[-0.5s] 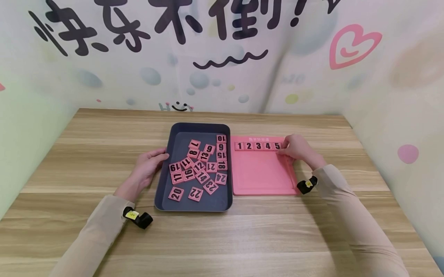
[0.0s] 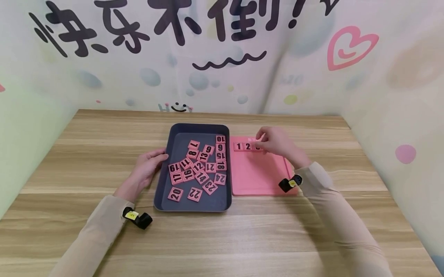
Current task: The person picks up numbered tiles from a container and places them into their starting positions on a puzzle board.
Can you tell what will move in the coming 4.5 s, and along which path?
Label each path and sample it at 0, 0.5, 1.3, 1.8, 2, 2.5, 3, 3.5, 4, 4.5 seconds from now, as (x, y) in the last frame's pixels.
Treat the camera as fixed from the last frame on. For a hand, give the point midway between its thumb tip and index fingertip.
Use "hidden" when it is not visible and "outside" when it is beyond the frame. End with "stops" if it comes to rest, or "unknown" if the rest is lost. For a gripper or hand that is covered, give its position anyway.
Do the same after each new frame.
pink number 6 tile: (208, 149) (208, 149) (209, 149) (209, 148) (210, 145) (225, 146) (243, 155) (245, 162) (245, 163) (242, 160)
right hand: (255, 143) (221, 140) (205, 147) (205, 147) (206, 145) (221, 146) (240, 155) (242, 163) stops

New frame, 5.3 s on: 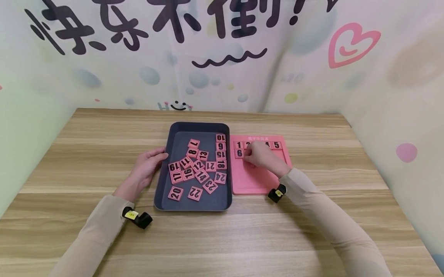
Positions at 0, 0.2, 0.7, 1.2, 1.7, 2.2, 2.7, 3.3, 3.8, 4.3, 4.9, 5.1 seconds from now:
pink number 7 tile: (194, 144) (194, 144) (194, 144) (194, 144) (193, 144) (194, 143) (196, 140) (229, 145) (249, 164) (250, 164) (249, 154) (249, 153)
right hand: (244, 159) (243, 159) (234, 149) (200, 137) (191, 140) (193, 143) (194, 141) (227, 146) (247, 165) (248, 164) (252, 157) (253, 156)

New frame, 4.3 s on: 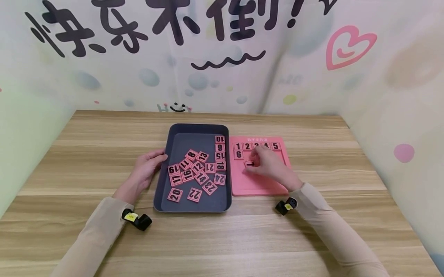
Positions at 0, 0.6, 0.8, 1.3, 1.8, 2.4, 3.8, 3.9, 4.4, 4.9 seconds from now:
pink number 7 tile: (249, 165) (248, 155) stops
pink number 8 tile: (191, 155) (191, 155) (191, 155) (191, 155) (191, 155) (191, 155) (193, 147) (195, 143) (229, 141) (256, 152)
right hand: (247, 165) (251, 158) (252, 157) (247, 154) (207, 143) (189, 147) (194, 148) (197, 145) (229, 142) (256, 153)

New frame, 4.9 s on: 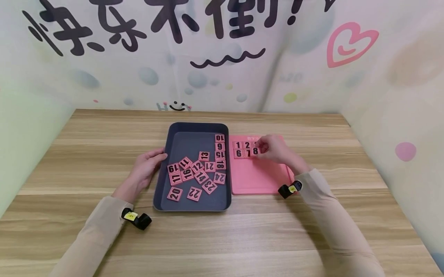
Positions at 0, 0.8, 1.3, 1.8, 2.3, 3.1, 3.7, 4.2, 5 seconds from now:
pink number 9 tile: (220, 146) (220, 146) (220, 146) (220, 146) (218, 146) (215, 146) (214, 146) (207, 145) (207, 145)
right hand: (256, 152) (260, 154) (258, 147) (226, 138) (211, 144) (208, 143) (208, 146) (202, 144) (206, 144)

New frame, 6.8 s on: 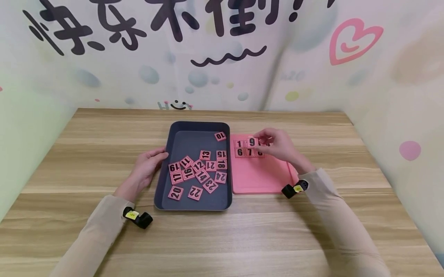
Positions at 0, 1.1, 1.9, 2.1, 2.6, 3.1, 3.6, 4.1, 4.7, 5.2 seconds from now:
pink number 9 tile: (252, 142) (269, 151) stops
pink number 10 tile: (220, 136) (220, 136) (220, 136) (220, 136) (217, 138) (210, 140) (209, 141) (208, 142) (208, 140) (230, 143)
right hand: (254, 143) (271, 153) (233, 137) (220, 135) (210, 135) (204, 137) (205, 140) (205, 142) (206, 140) (228, 143)

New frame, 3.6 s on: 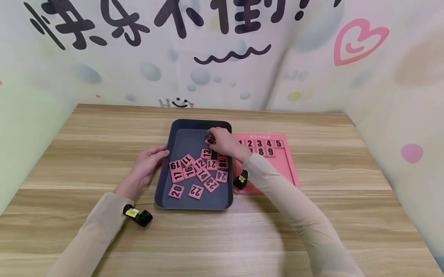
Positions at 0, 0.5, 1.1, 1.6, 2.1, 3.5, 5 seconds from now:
pink number 10 tile: (211, 140) (210, 141) (210, 139) (232, 142) (259, 151) (266, 166) (283, 156)
right hand: (206, 139) (207, 141) (207, 139) (230, 142) (257, 152) (264, 168) (281, 157)

